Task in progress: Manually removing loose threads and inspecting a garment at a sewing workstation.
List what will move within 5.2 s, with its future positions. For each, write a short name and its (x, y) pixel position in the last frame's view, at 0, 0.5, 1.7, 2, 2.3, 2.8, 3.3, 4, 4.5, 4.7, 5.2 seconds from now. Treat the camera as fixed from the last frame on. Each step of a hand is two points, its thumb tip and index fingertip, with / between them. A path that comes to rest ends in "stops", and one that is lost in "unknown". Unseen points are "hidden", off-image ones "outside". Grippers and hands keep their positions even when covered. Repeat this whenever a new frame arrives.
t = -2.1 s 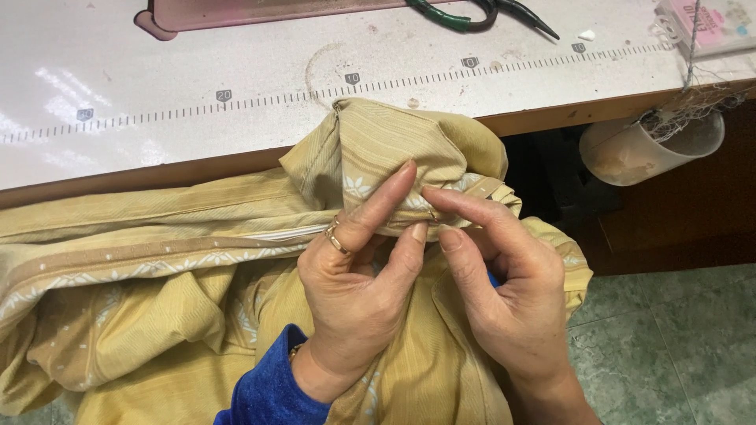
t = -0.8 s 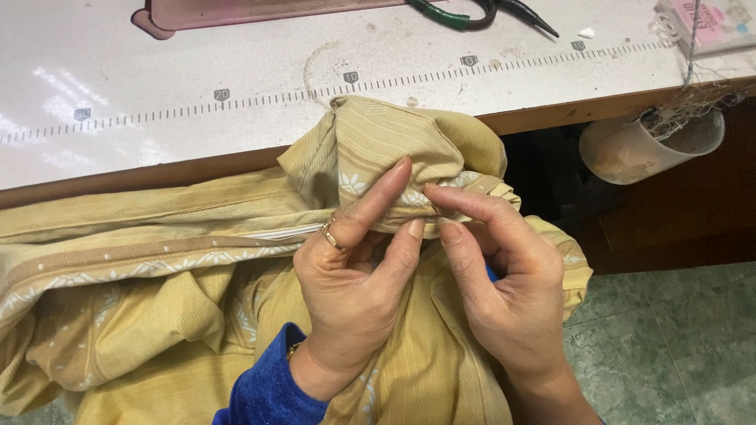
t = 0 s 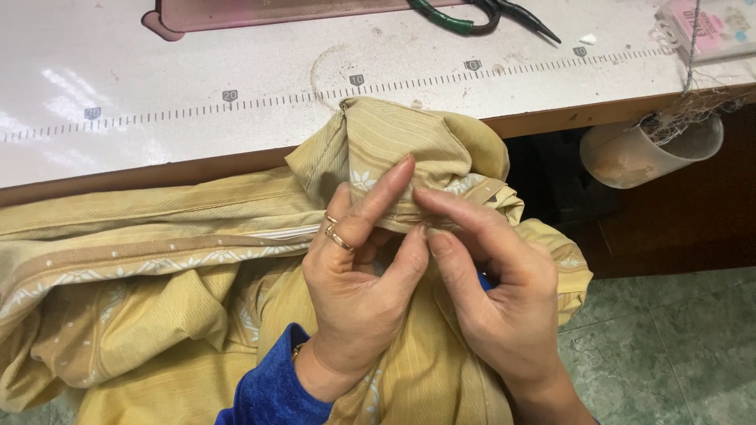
blue-handled seam ripper: (483, 279) (488, 274) (504, 278) (495, 277) (493, 275) hidden hidden (468, 249) hidden hidden hidden
left hand: (419, 224)/(405, 173) (411, 222)/(405, 175) (417, 227)/(399, 176) (415, 226)/(397, 174) (417, 225)/(399, 174) (420, 228)/(404, 176) (424, 229)/(411, 178) (428, 234)/(415, 187) (419, 230)/(402, 182) stops
right hand: (437, 237)/(425, 196) (441, 227)/(431, 191) (457, 228)/(442, 198) (448, 231)/(437, 195) (445, 229)/(435, 196) (453, 216)/(440, 207) (464, 213)/(436, 216) (476, 206)/(438, 213) (448, 239)/(438, 202) (446, 237)/(434, 204) (445, 233)/(431, 204)

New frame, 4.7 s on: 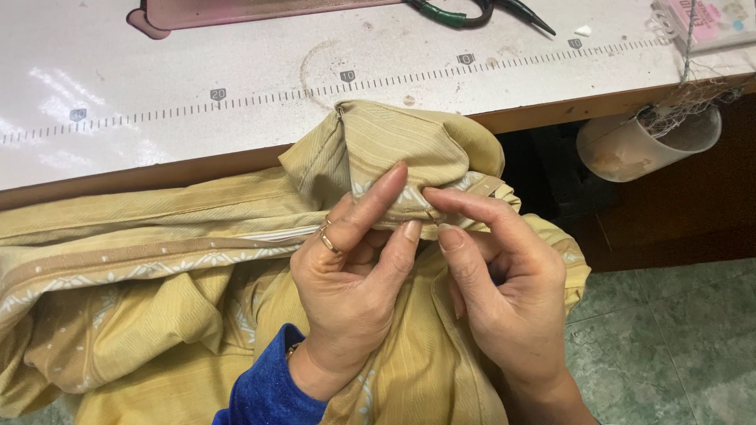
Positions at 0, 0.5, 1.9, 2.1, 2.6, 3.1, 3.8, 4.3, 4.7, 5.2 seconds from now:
blue-handled seam ripper: hidden hidden hidden hidden hidden (479, 279) (477, 277) (465, 269) (469, 270) hidden
left hand: (415, 226)/(397, 177) (413, 225)/(395, 176) (412, 223)/(393, 173) (415, 225)/(398, 175) (415, 226)/(396, 175) (414, 223)/(398, 173) (412, 224)/(398, 172) (413, 223)/(396, 175) (413, 226)/(394, 174) (424, 233)/(414, 187)
right hand: (442, 232)/(430, 199) (441, 228)/(427, 199) (444, 221)/(430, 196) (467, 204)/(448, 198) (462, 214)/(449, 196) (431, 236)/(422, 198) (431, 232)/(421, 198) (424, 224)/(419, 196) (425, 227)/(420, 196) (443, 203)/(431, 219)

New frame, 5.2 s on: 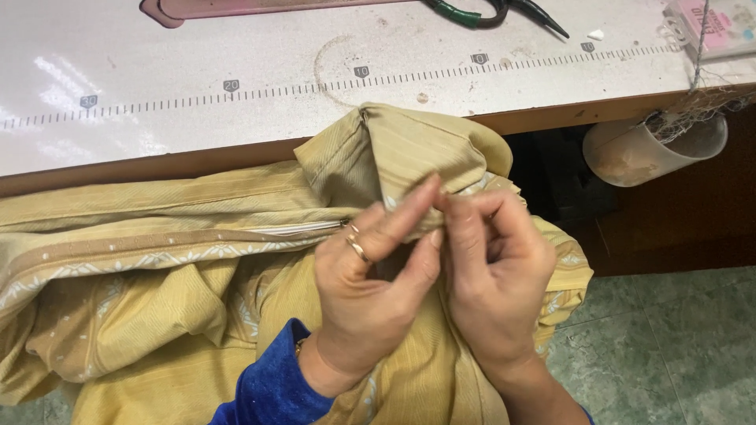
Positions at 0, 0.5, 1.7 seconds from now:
left hand: (436, 230)/(428, 184) (426, 219)/(411, 167) (426, 219)/(415, 168)
right hand: (455, 201)/(442, 217) (450, 223)/(437, 189) (447, 228)/(436, 192)

